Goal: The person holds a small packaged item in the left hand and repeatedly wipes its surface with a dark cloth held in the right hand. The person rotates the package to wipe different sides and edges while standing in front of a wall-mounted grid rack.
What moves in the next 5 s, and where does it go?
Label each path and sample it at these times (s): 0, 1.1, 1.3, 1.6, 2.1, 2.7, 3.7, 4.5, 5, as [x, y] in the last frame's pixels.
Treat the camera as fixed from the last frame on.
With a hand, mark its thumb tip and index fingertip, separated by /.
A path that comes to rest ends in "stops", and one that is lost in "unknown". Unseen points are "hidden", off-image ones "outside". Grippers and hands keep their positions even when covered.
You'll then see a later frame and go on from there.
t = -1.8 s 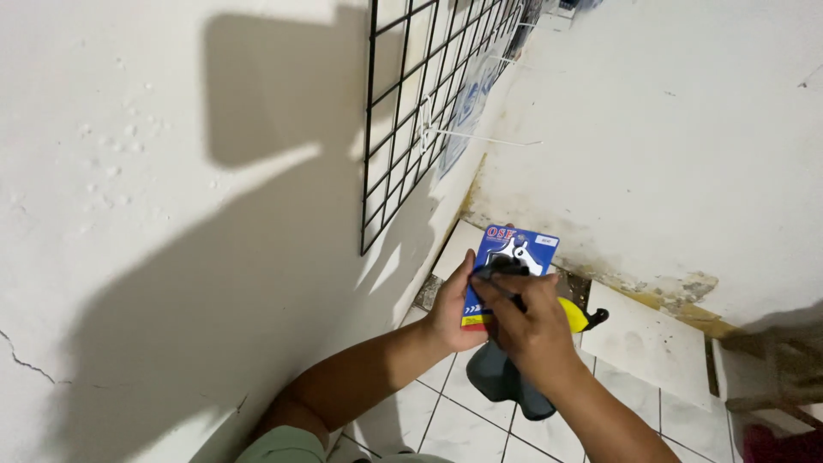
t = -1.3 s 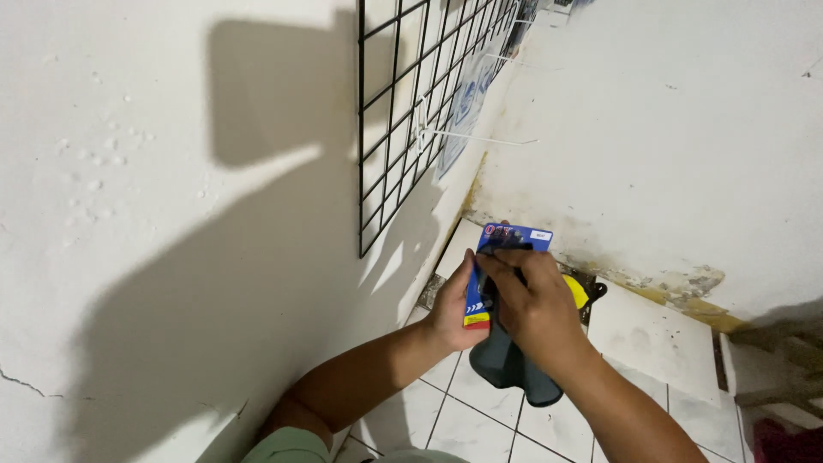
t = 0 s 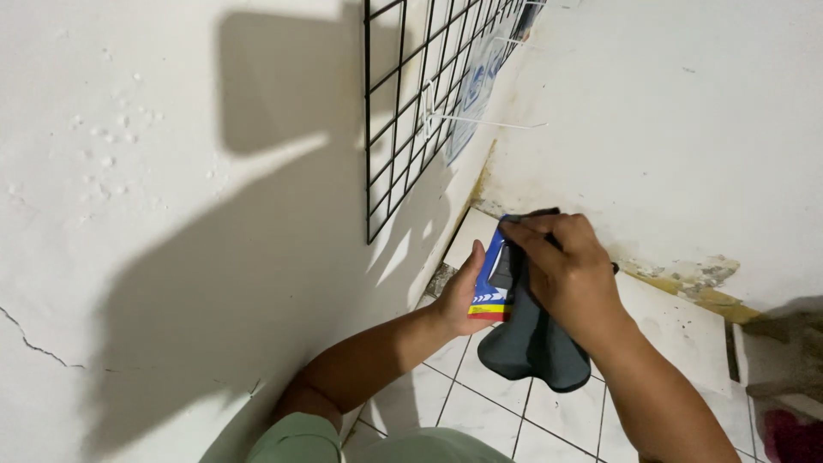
blue brake pad package: [499, 273] [502, 271] [506, 259] [511, 262] [509, 259] [506, 253] [497, 249] [502, 252] [497, 259]
dark gray cloth: [530, 327] [538, 332] [543, 331] [546, 333] [544, 330] [537, 334] [494, 355] [496, 363] [500, 370]
left hand: [473, 249]/[519, 254] [469, 241]/[521, 238] [455, 230]/[513, 224] [461, 234]/[519, 225] [461, 230]/[516, 215] [463, 234]/[501, 198] [453, 235]/[489, 195] [459, 240]/[491, 199] [463, 266]/[490, 211]
right hand: [529, 231]/[503, 226] [558, 236]/[528, 226] [561, 241]/[530, 231] [572, 245]/[540, 233] [570, 234]/[538, 223] [560, 249]/[554, 231] [482, 305]/[472, 286] [491, 302]/[479, 284] [514, 286]/[519, 270]

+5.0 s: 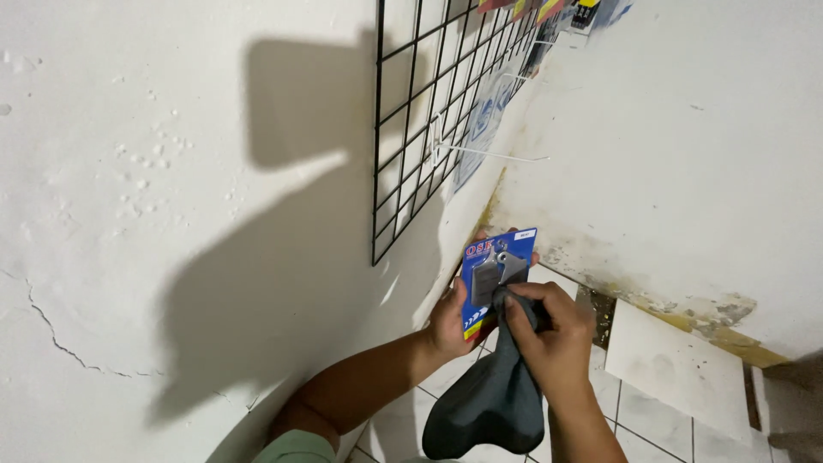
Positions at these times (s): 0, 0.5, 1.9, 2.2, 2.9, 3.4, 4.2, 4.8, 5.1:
blue brake pad package: [496, 278] [491, 276] [503, 283] [502, 271] [504, 274] [501, 279] [509, 243] [515, 244] [528, 256]
dark gray cloth: [495, 390] [492, 377] [508, 353] [539, 386] [494, 352] [513, 340] [491, 313] [490, 336] [495, 309]
left hand: [462, 282]/[491, 231] [461, 286]/[489, 238] [468, 261]/[510, 231] [463, 248]/[504, 221] [463, 253]/[502, 223] [456, 248]/[510, 247] [464, 218]/[510, 225] [451, 225]/[507, 231] [469, 234]/[509, 244]
right hand: [512, 306]/[517, 291] [504, 308]/[511, 297] [521, 301]/[532, 287] [588, 329]/[603, 317] [516, 329]/[518, 293] [531, 275]/[521, 258] [499, 246]/[487, 239] [472, 284]/[481, 252] [488, 271]/[493, 236]

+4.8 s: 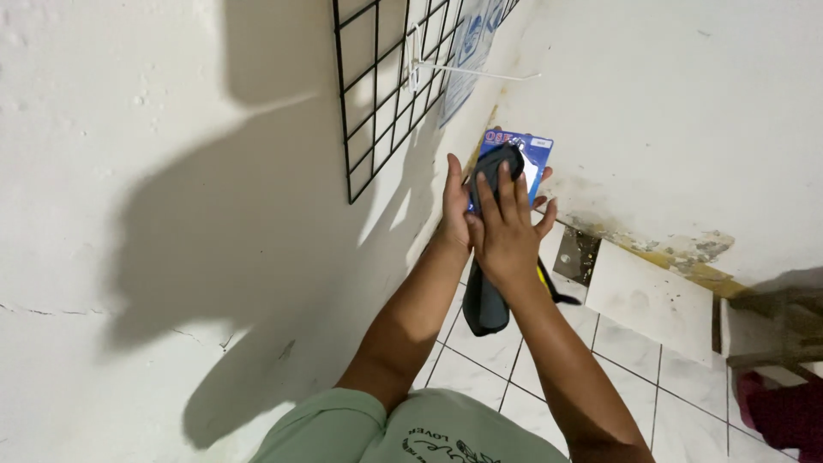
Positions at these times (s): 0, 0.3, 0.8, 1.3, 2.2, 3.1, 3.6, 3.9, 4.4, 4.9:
blue brake pad package: [514, 167] [527, 179] [501, 185] [496, 210] [488, 225] [516, 225] [524, 225] [517, 217] [523, 219] [529, 229]
dark gray cloth: [486, 264] [492, 236] [493, 266] [546, 294] [525, 307] [538, 286] [526, 292] [512, 299] [514, 304] [534, 296]
left hand: [446, 149]/[506, 154] [465, 158]/[508, 168] [456, 163]/[497, 167] [468, 193]/[501, 167] [462, 222]/[470, 206] [503, 249]/[492, 194] [508, 249]/[497, 193] [503, 244]/[489, 188] [511, 245]/[494, 189] [516, 255]/[499, 195]
right hand: [468, 212]/[478, 177] [485, 197]/[491, 159] [496, 225]/[499, 192] [584, 249]/[604, 231] [574, 257]/[586, 226] [601, 214]/[597, 186] [553, 222]/[588, 215] [535, 241]/[566, 236] [536, 258]/[569, 250] [554, 231]/[589, 225]

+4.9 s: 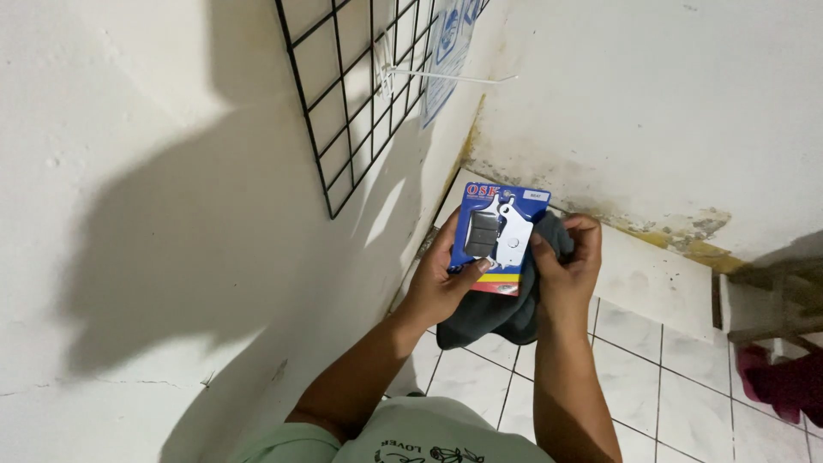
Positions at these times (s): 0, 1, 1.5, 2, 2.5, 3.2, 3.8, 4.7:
dark gray cloth: [508, 305] [499, 314] [534, 292] [513, 305] [538, 288] [534, 288] [502, 305] [523, 305]
right hand: [527, 237]/[562, 230] [516, 261]/[547, 254] [547, 221]/[582, 216] [537, 232]/[565, 226] [550, 212]/[579, 209] [555, 223]/[576, 209] [539, 230]/[554, 219] [544, 224]/[570, 221]

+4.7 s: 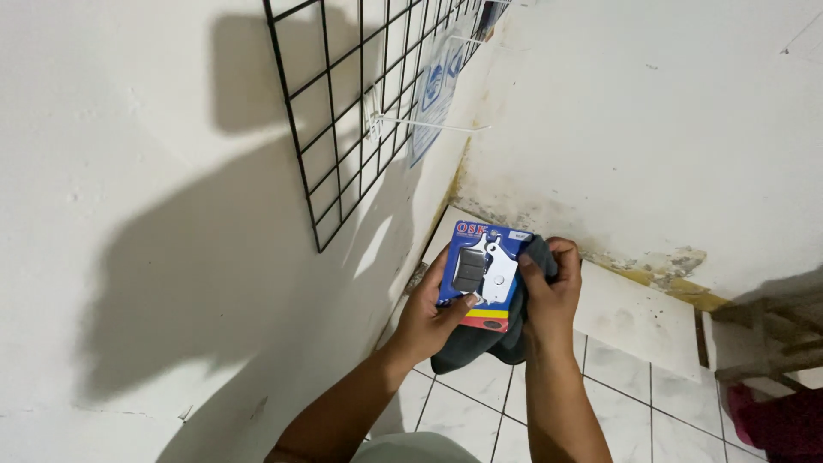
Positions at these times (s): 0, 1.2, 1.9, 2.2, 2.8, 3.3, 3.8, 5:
blue brake pad package: [484, 275] [475, 291] [479, 253] [466, 237] [467, 235] [462, 236] [457, 243] [451, 257]
dark gray cloth: [502, 332] [503, 340] [498, 307] [493, 301] [487, 305] [485, 305] [482, 305] [469, 312]
left hand: [474, 303]/[455, 242] [458, 295]/[458, 276] [463, 264]/[465, 253] [451, 248]/[452, 231] [450, 241]/[453, 228] [448, 238]/[448, 227] [440, 249]/[442, 237] [431, 260]/[433, 246]
right hand: [519, 254]/[542, 251] [528, 268]/[551, 264] [518, 266]/[518, 247] [501, 276]/[498, 253] [505, 262]/[504, 239] [502, 245]/[497, 230] [500, 250]/[497, 228] [486, 297]/[481, 279]

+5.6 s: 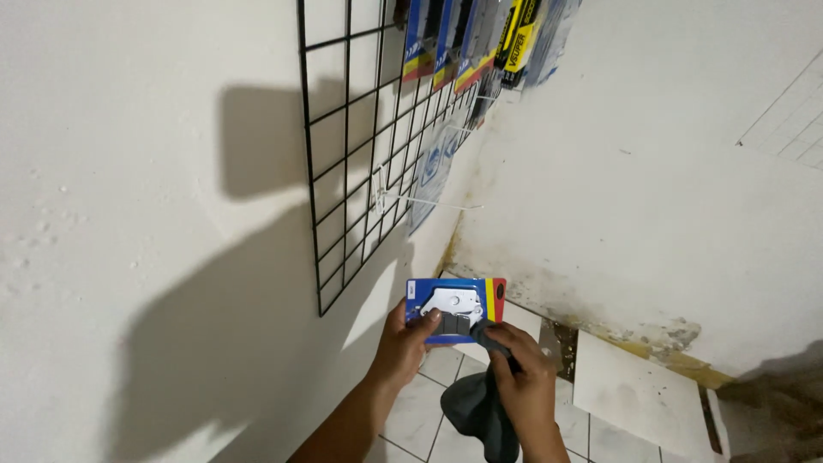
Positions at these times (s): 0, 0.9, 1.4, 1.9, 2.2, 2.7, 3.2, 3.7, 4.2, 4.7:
blue brake pad package: [454, 310] [453, 329] [467, 320] [471, 300] [456, 288] [449, 289] [466, 314] [464, 322] [456, 318] [446, 310]
dark gray cloth: [480, 401] [496, 367] [491, 382] [488, 377] [473, 375] [468, 390] [514, 378] [492, 378] [486, 380] [483, 385]
left hand: [435, 316]/[436, 302] [443, 343]/[449, 326] [455, 337]/[459, 321] [454, 319]/[461, 297] [441, 308]/[447, 292] [442, 304]/[442, 291] [448, 331]/[447, 319] [460, 334]/[457, 326] [452, 332]/[448, 319] [438, 327]/[434, 314]
right hand: [494, 358]/[488, 335] [499, 316]/[487, 303] [504, 323]/[496, 311] [507, 305]/[499, 292] [489, 330]/[480, 316] [483, 338]/[476, 325] [522, 329]/[511, 314] [515, 325]/[508, 310] [498, 321]/[497, 300] [497, 325]/[487, 313]

